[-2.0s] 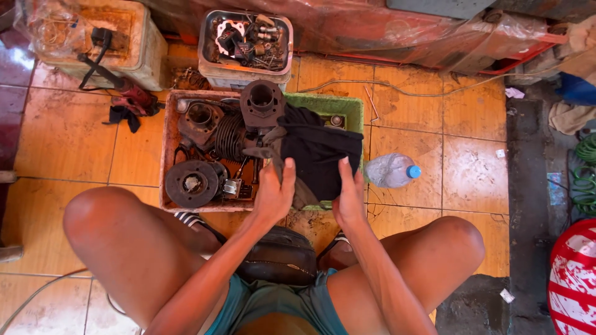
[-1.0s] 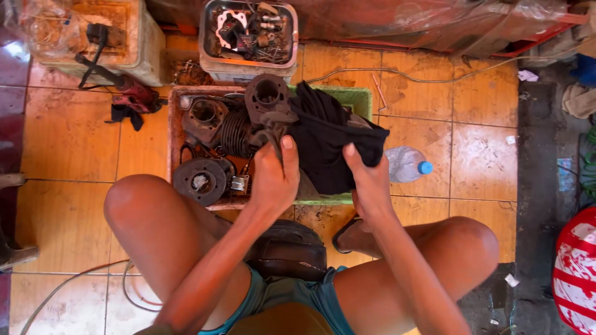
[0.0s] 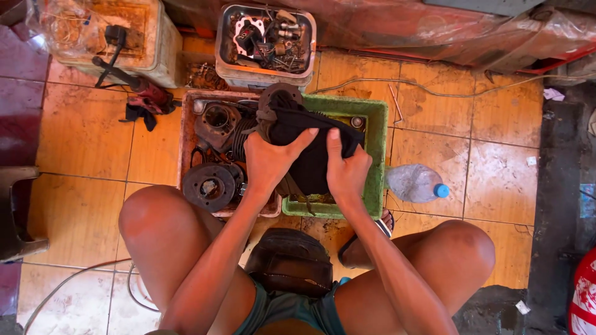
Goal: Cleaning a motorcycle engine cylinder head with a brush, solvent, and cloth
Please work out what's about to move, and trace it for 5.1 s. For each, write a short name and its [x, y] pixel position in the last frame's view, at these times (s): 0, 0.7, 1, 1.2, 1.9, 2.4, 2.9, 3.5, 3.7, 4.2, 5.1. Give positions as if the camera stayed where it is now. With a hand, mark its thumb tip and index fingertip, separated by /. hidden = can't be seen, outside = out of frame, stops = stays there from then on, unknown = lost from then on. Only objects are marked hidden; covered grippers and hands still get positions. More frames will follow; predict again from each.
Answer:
black and brown cloth: [307, 149] [306, 139] [312, 137] [312, 140] [312, 126] [317, 127] [311, 127] [315, 116] [299, 114] [311, 100] [316, 106]
left hand: [307, 130]/[282, 152] [304, 150]/[289, 162] [308, 150]/[281, 174] [297, 128]/[288, 162] [302, 129]/[288, 143] [303, 137]/[293, 115] [294, 119]/[295, 120] [288, 120]/[294, 132] [252, 110]/[268, 127] [315, 164]/[291, 113] [275, 112]/[278, 148]
right hand: [337, 127]/[336, 162] [323, 137]/[341, 138] [333, 134]/[346, 126] [352, 126]/[345, 155] [356, 117]/[342, 138] [362, 116]/[348, 138] [341, 123]/[345, 121] [332, 119]/[355, 103] [298, 157]/[354, 106] [331, 131]/[373, 101] [302, 159]/[377, 103]

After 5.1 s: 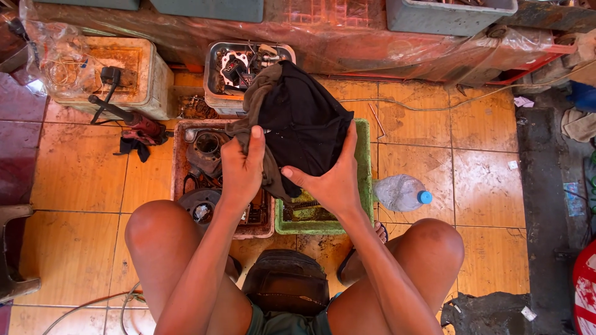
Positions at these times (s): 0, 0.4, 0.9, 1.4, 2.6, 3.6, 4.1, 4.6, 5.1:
black and brown cloth: [296, 123] [294, 120] [299, 127] [301, 127] [300, 166] [303, 153] [298, 148] [301, 138] [297, 148]
left hand: [259, 131]/[264, 164] [255, 135]/[268, 151] [304, 174]/[280, 131] [288, 160]/[278, 146] [262, 141]/[279, 143] [282, 153]/[278, 144] [318, 160]/[316, 170] [320, 172]/[318, 163] [293, 147]/[295, 140]
right hand: [287, 172]/[352, 118] [307, 148]/[354, 118] [330, 130]/[350, 112] [331, 134]/[352, 115] [314, 149]/[326, 152] [316, 144]/[320, 160] [314, 137]/[316, 159] [321, 132]/[331, 144] [319, 137]/[330, 157]

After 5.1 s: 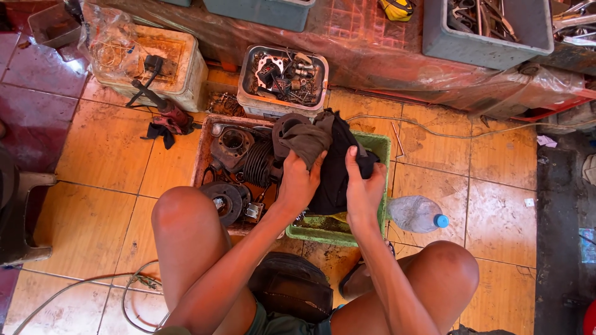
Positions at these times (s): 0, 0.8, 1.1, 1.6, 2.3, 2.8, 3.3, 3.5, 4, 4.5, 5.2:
black and brown cloth: [326, 154] [330, 159] [335, 172] [342, 168] [341, 174] [339, 172] [337, 167] [337, 168] [337, 168] [341, 169] [343, 169]
left hand: [322, 152]/[324, 146] [333, 160]/[329, 143] [334, 167]/[334, 161] [344, 172]/[340, 153] [343, 179]/[339, 172] [347, 174]/[346, 162] [341, 176]/[337, 173] [342, 178]/[339, 171] [342, 179]/[340, 169] [344, 175]/[343, 159] [336, 156]/[328, 155]
right hand: [350, 145]/[357, 166] [340, 150]/[355, 165] [340, 147]/[362, 168] [347, 140]/[373, 160] [345, 145]/[369, 166] [344, 147]/[368, 167] [341, 150]/[365, 164] [343, 148]/[365, 163] [342, 151]/[369, 163] [342, 150]/[369, 162] [340, 152]/[368, 156]

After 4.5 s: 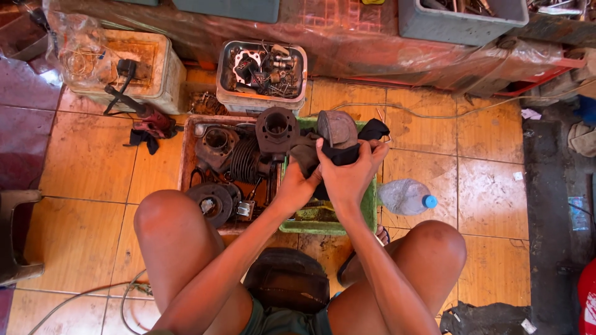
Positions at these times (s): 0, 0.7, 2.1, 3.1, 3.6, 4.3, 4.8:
black and brown cloth: [324, 156] [326, 155] [325, 152] [324, 160] [312, 143] [326, 164] [338, 174]
left hand: [327, 162]/[326, 145] [315, 143]/[311, 143] [322, 171]/[315, 182] [302, 152]/[321, 156] [304, 162]/[315, 129] [317, 171]/[322, 197] [324, 229]/[332, 217]
right hand: [323, 137]/[351, 147] [322, 139]/[350, 141] [320, 145]/[360, 138] [312, 152]/[348, 146] [325, 150]/[348, 148] [338, 147]/[365, 143] [370, 137]/[379, 143]

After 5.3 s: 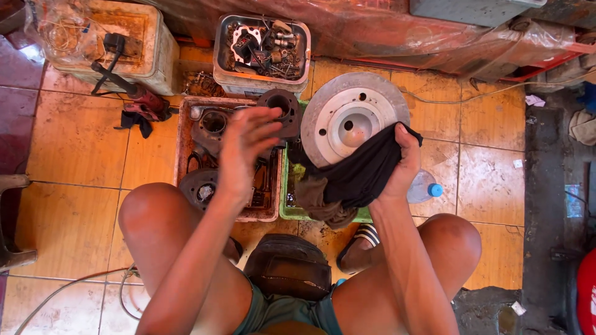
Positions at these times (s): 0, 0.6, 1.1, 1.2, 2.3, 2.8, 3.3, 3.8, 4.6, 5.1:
black and brown cloth: [354, 180] [333, 195] [345, 196] [344, 198] [319, 206] [334, 191] [334, 165] [344, 167] [304, 151] [300, 165]
round finned metal cylinder head: [354, 123] [314, 155] [321, 169] [320, 168] [290, 149] [281, 148] [235, 135] [263, 144] [288, 154] [293, 164]
left hand: [244, 112]/[275, 119] [262, 122]/[299, 118] [271, 148]/[298, 135] [264, 145]/[302, 126] [231, 136]/[277, 118] [222, 134]/[266, 115] [192, 137]/[234, 117] [210, 143]/[245, 122] [239, 151]/[271, 134] [250, 157]/[281, 143]
right hand: [400, 121]/[397, 132] [355, 137]/[343, 132] [371, 134]/[354, 126] [372, 132]/[353, 122] [349, 165]/[330, 162] [348, 151]/[335, 152] [363, 172]/[387, 138] [374, 139]/[357, 124] [319, 186]/[319, 151] [301, 188]/[306, 166]

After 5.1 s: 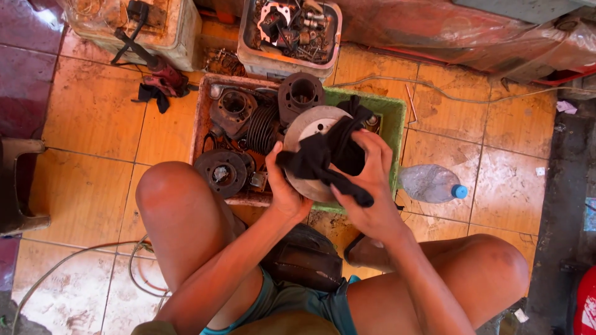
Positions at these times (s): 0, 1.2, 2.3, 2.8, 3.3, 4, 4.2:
black and brown cloth: [331, 154] [342, 142] [347, 158] [346, 160] [338, 161] stops
round finned metal cylinder head: [319, 152] [324, 157] [330, 174] [315, 177] [299, 177] [307, 190] [311, 190]
left hand: [275, 140]/[307, 128] [274, 144]/[306, 132] [300, 151]/[332, 145] [298, 151]/[324, 147] [279, 164]/[316, 157] [290, 163]/[322, 149] [305, 164]/[341, 156]
right hand: [330, 177]/[337, 155] [351, 177]/[350, 139] [335, 186]/[329, 146] [323, 207]/[312, 173] [325, 251]/[317, 207] [324, 213]/[331, 180] [333, 205]/[341, 187]

